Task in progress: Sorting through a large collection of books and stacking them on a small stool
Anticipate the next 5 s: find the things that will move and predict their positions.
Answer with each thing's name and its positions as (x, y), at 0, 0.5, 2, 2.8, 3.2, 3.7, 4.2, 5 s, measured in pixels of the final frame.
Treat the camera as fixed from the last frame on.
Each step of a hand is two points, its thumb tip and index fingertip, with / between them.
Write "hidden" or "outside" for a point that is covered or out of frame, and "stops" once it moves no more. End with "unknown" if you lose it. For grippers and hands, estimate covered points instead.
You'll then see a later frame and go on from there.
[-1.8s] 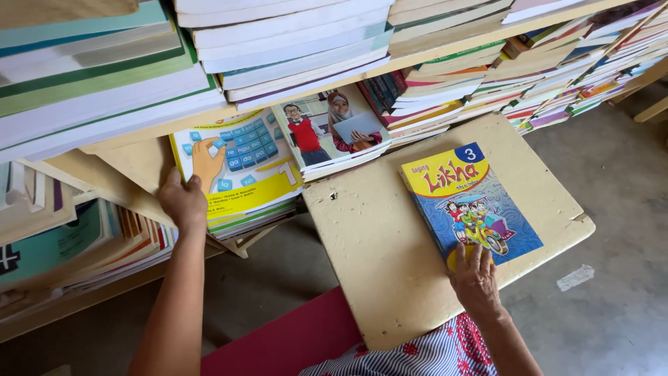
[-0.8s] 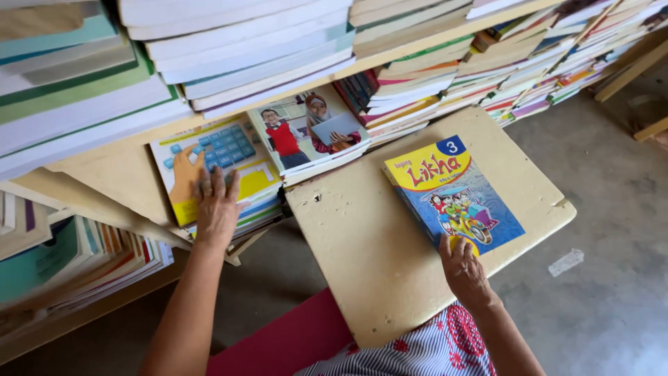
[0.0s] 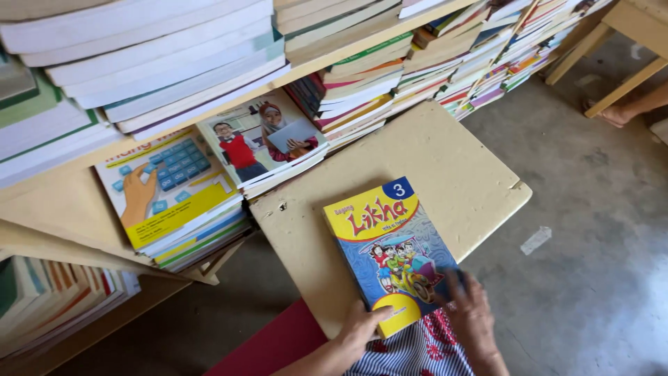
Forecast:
blue and yellow Likha 3 book: (391, 254) (345, 250) (148, 178) (143, 191) (198, 126) stops
left hand: (390, 313)/(386, 308) (328, 318)/(313, 286) (215, 230)/(194, 198) (216, 217)/(195, 190) (337, 276)/(322, 249) (323, 262)/(317, 242) (339, 224)/(336, 222) outside
right hand: (439, 297)/(446, 269) (426, 298)/(431, 281) (288, 218)/(269, 171) (303, 230)/(287, 188) (347, 259)/(338, 223) (397, 282)/(382, 265) (421, 234)/(403, 210) outside

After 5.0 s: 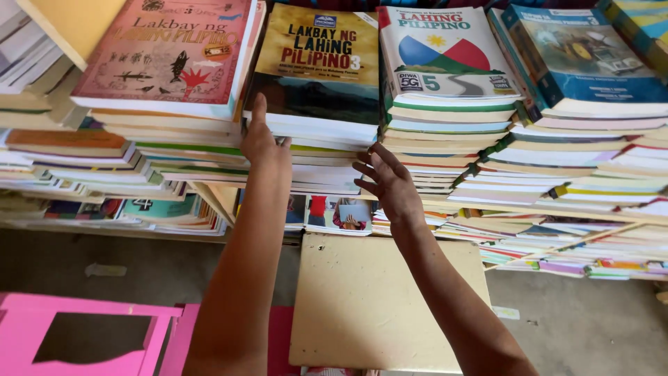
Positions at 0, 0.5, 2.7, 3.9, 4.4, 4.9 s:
book stack with yellow Lakbay ng Lahing Pilipino 3 cover: (317, 68) (322, 72) (391, 293) (342, 283) stops
book stack with pink Lakbay ng Lahing Pilipino cover: (169, 52) (169, 52) (169, 52) (208, 73) (208, 65) (204, 61)
left hand: (258, 87)/(254, 116) (285, 100)/(261, 124) (344, 328)/(339, 318) (187, 136)/(220, 150) (193, 95)/(213, 124) (214, 98)/(215, 128)
right hand: (375, 156)/(374, 146) (382, 148)/(370, 145) (398, 284)/(420, 254) (269, 76)/(270, 113) (271, 86)/(271, 110) (271, 97)/(274, 115)

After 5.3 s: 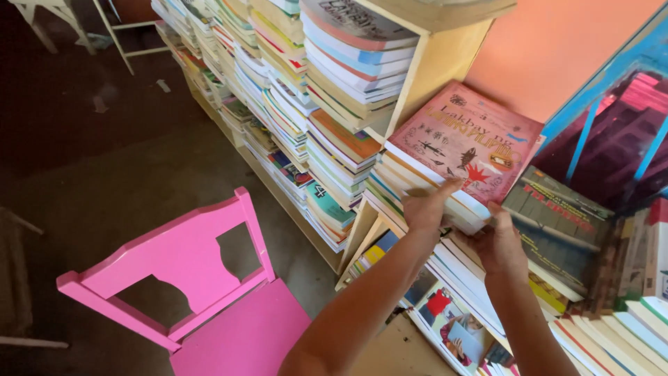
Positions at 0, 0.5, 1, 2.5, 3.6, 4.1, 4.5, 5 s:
book stack with pink Lakbay ng Lahing Pilipino cover: (464, 144) (466, 157) (432, 241) outside outside stops
white Lahing Pilipino 5 book with red and blue design: (658, 256) (658, 256) (658, 256) (658, 256) (658, 256) outside outside outside
left hand: (462, 176)/(426, 194) (395, 134)/(384, 151) (360, 211)/(371, 216) (411, 374)/(410, 356) (523, 238)/(509, 220) outside/(649, 306) outside/(656, 271) outside/(649, 314)
right hand: (492, 198)/(481, 204) (499, 191)/(507, 193) (487, 284)/(500, 262) outside (572, 267)/(556, 246) outside outside outside

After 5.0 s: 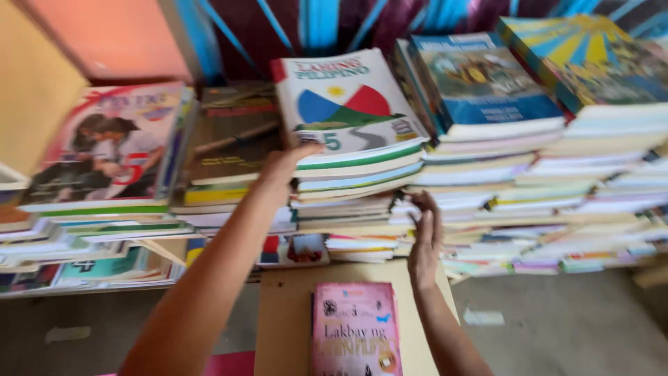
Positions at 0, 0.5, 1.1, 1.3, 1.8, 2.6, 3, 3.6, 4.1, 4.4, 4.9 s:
white Lahing Pilipino 5 book with red and blue design: (344, 104) (325, 223) (355, 332) (348, 331) (349, 318) (350, 314) (351, 320) (339, 320) (330, 320) (317, 312) (315, 313)
left hand: (330, 150)/(311, 155) (293, 332)/(285, 289) outside/(316, 364) outside/(309, 374) outside/(303, 373) (312, 363)/(304, 354) (324, 350)/(305, 328) (310, 348)/(296, 346) (294, 332)/(289, 318) (270, 321)/(272, 314) (269, 323)/(272, 317)
right hand: (423, 213)/(416, 192) (409, 269)/(397, 243) (395, 358)/(392, 335) (383, 351)/(385, 342) (373, 344)/(392, 326) (368, 337)/(391, 307) (362, 344)/(396, 309) (363, 335)/(380, 302) (365, 322)/(383, 299) (360, 338)/(367, 320) (386, 323)/(387, 316)

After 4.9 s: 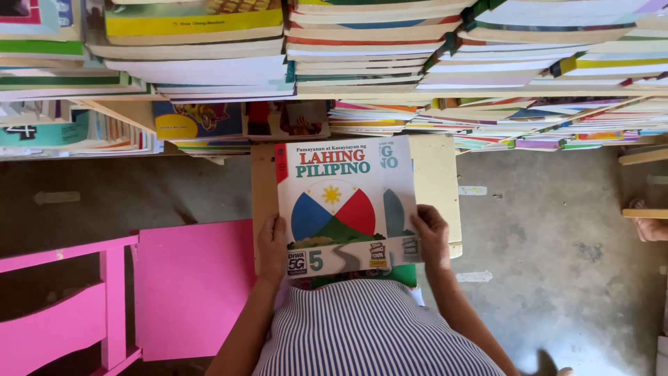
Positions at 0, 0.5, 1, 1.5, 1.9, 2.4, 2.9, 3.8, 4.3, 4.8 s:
white Lahing Pilipino 5 book with red and blue design: (332, 207) (337, 209) (336, 210) (292, 205) hidden hidden hidden hidden hidden hidden
pale teal Lahing Pilipino 5 booklet: (397, 204) (411, 209) (476, 187) (354, 208) (336, 211) (326, 209) (271, 158) (301, 136) (300, 131) (290, 124)
green illustrated Lahing Kayumanggi book: (391, 276) (391, 276) (391, 276) (391, 276) (391, 276) (391, 276) (391, 276) (391, 276) (391, 276) (367, 222)
left hand: (282, 217)/(283, 211) (295, 229)/(296, 222) (304, 240)/(304, 235) (300, 244)/(304, 248) (309, 262)/(304, 253) (296, 256)/(292, 247) (255, 193)/(242, 187) (264, 119)/(262, 116) (278, 131)/(266, 128) (320, 255)/(317, 252)
right hand: (410, 217)/(411, 210) (434, 221)/(434, 213) (528, 230)/(539, 216) (403, 230)/(405, 215) (384, 232)/(387, 213) (371, 232)/(369, 214) (314, 176)/(318, 153) (331, 137)/(340, 136) (386, 186)/(398, 150) (400, 247)/(421, 216)

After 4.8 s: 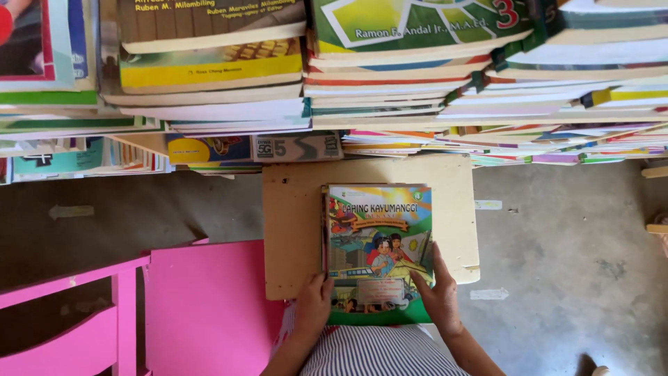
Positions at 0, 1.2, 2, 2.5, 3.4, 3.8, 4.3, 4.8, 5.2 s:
green illustrated Lahing Kayumanggi book: (380, 254) (286, 207) (301, 144) (304, 140) (305, 146) stops
white Bagong Lakbay ng Lahing Pilipino 2 book: hidden (388, 251) (388, 251) (388, 251) (386, 249) (379, 253) (322, 247) (260, 193) (229, 183)
left hand: (330, 281)/(326, 277) (267, 266)/(266, 250) (275, 139)/(269, 140) (274, 141)/(266, 150) (344, 290)/(332, 287) (342, 295)/(324, 295) (289, 304)/(275, 283) (228, 252)/(222, 235) (178, 203)/(175, 195)
right hand: (413, 276)/(434, 244) (350, 247)/(350, 213) (334, 156)/(342, 135) (340, 152)/(348, 140) (427, 298)/(435, 268) (423, 301)/(429, 267) (370, 274)/(370, 241) (311, 233)/(302, 197) (303, 195)/(284, 167)

